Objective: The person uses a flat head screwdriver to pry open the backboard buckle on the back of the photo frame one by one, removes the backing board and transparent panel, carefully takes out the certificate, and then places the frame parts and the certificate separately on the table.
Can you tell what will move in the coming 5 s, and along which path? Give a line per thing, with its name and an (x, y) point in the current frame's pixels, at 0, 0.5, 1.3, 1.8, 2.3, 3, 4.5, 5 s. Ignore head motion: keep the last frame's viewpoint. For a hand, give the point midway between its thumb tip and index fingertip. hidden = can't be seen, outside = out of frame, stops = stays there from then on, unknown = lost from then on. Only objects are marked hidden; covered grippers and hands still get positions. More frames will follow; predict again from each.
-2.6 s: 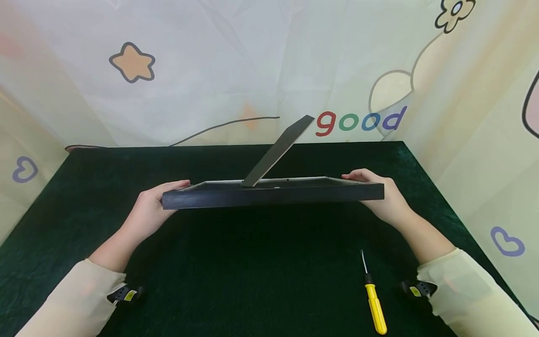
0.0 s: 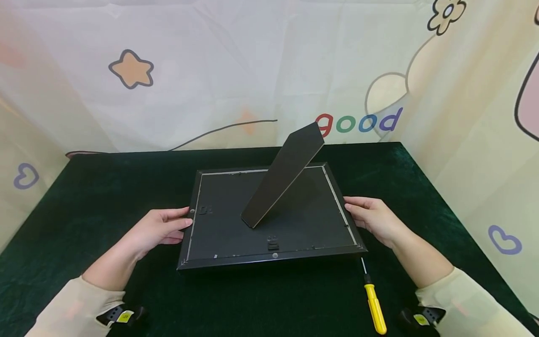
left hand: (200, 213) (202, 215) (205, 218) (206, 219) (206, 218) (206, 217) (206, 220) (207, 222)

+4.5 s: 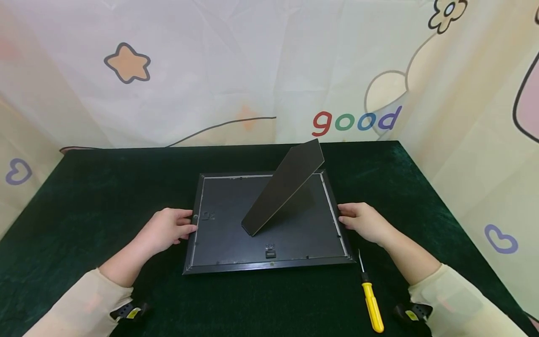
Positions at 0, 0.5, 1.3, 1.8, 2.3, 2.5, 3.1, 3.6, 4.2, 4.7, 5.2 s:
left hand: (204, 219) (205, 220) (208, 233) unknown
right hand: (338, 211) (337, 195) (328, 161) (325, 161) (325, 160) (324, 160) (327, 165) (325, 173) (323, 179) (322, 182) (322, 185)

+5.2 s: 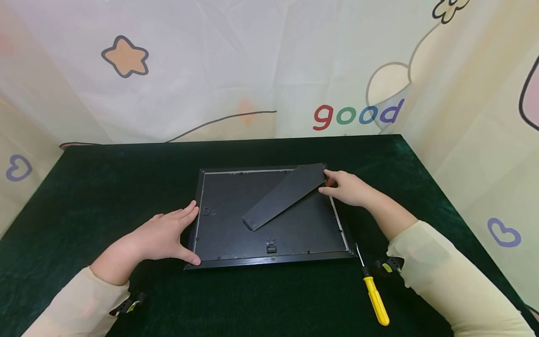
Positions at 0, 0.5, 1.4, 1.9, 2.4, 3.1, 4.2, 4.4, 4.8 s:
yellow-handled screwdriver: (371, 286) (371, 286) (371, 286) (371, 287) (370, 285) (373, 248) (281, 218) (274, 220) (264, 224)
right hand: (323, 180) (337, 198) (357, 253) (361, 268) (360, 271) (366, 239) (282, 216) (277, 219) (268, 223)

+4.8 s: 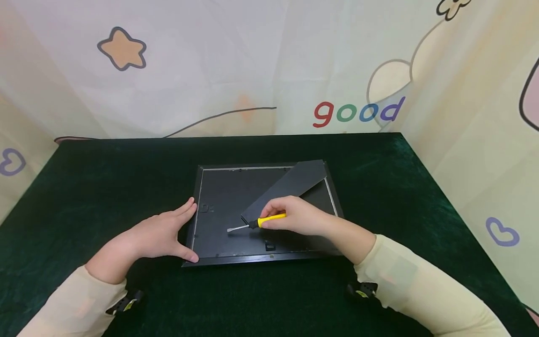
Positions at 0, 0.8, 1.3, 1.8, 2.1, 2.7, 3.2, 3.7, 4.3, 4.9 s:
yellow-handled screwdriver: (264, 222) (235, 232) (231, 233) (232, 234) (231, 235) (231, 235) (231, 235) (228, 232) (223, 228) (215, 227)
right hand: (267, 221) (238, 231) (235, 232) (236, 234) (235, 234) (235, 234) (235, 234) (233, 233) (228, 231) (220, 231)

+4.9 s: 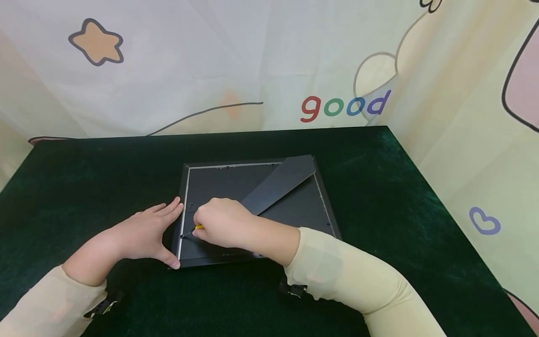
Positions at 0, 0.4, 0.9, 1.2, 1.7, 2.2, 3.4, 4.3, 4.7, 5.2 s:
yellow-handled screwdriver: (200, 227) (201, 226) (210, 230) (205, 225) (197, 223) (190, 221) hidden (211, 220) (209, 222) (198, 223)
right hand: (205, 231) (207, 228) (216, 226) (209, 226) (201, 224) (193, 222) (181, 224) (216, 219) (215, 223) (201, 224)

